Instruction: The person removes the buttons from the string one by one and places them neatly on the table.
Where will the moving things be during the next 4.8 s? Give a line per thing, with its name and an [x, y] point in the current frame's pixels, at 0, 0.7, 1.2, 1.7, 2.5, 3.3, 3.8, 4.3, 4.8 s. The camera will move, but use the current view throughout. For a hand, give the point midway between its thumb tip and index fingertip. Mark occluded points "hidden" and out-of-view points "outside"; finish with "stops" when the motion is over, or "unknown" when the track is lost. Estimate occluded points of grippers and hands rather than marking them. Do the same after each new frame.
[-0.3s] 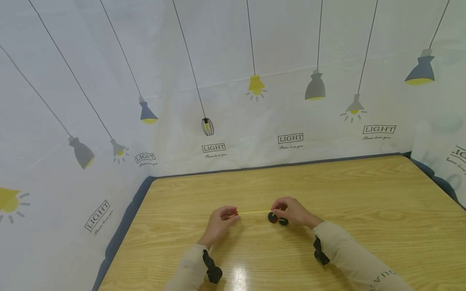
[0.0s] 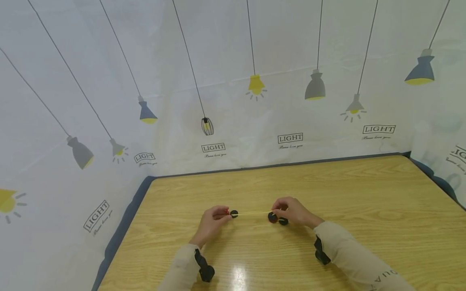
yellow string: [256, 213] [256, 219] [256, 219] [256, 220] [259, 219] [267, 212] stops
left hand: [231, 209] [228, 209] [229, 210] [229, 210] [252, 204] [267, 209] [262, 207] [261, 206] [264, 211]

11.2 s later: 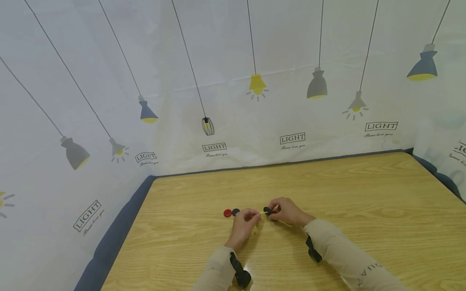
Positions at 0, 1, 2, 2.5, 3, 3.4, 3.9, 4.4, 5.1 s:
yellow string: [262, 213] [262, 213] [260, 212] [261, 212] [261, 211] [262, 212] [264, 212] [265, 213] [265, 225]
left hand: [259, 211] [259, 210] [257, 207] [258, 207] [258, 208] [259, 208] [262, 210] [265, 206] [270, 206]

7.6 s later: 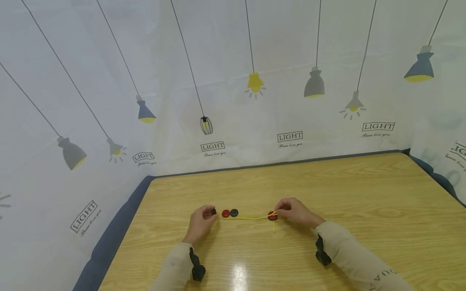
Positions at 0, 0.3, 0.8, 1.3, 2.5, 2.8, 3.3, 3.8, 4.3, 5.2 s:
yellow string: [253, 218] [253, 219] [254, 219] [254, 219] [264, 210] [266, 210] [267, 211] [266, 212] [267, 211] [266, 224]
left hand: [218, 208] [219, 209] [221, 210] [220, 209] [262, 206] [267, 208] stops

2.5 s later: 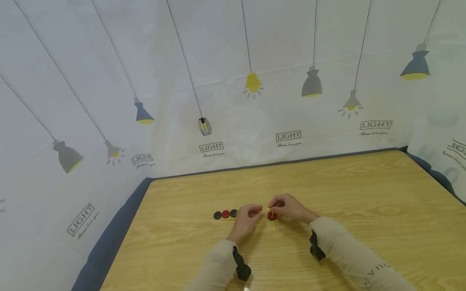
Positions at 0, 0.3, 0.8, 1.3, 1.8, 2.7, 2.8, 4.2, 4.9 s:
yellow string: [264, 210] [266, 210] [267, 211] [266, 212] [267, 211] [266, 224] stops
right hand: [269, 205] [268, 207] [268, 211] [269, 209] [267, 208] [266, 212] stops

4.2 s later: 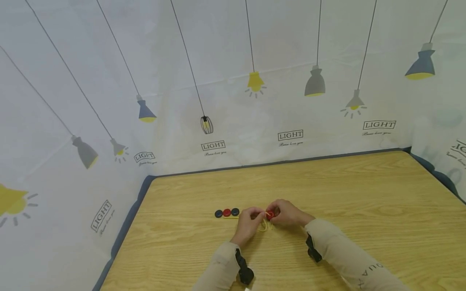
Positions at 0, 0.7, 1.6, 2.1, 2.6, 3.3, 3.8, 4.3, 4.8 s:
black button: hidden hidden [276, 210] [275, 221] [274, 221] [273, 221] [271, 220] [266, 222] [265, 222]

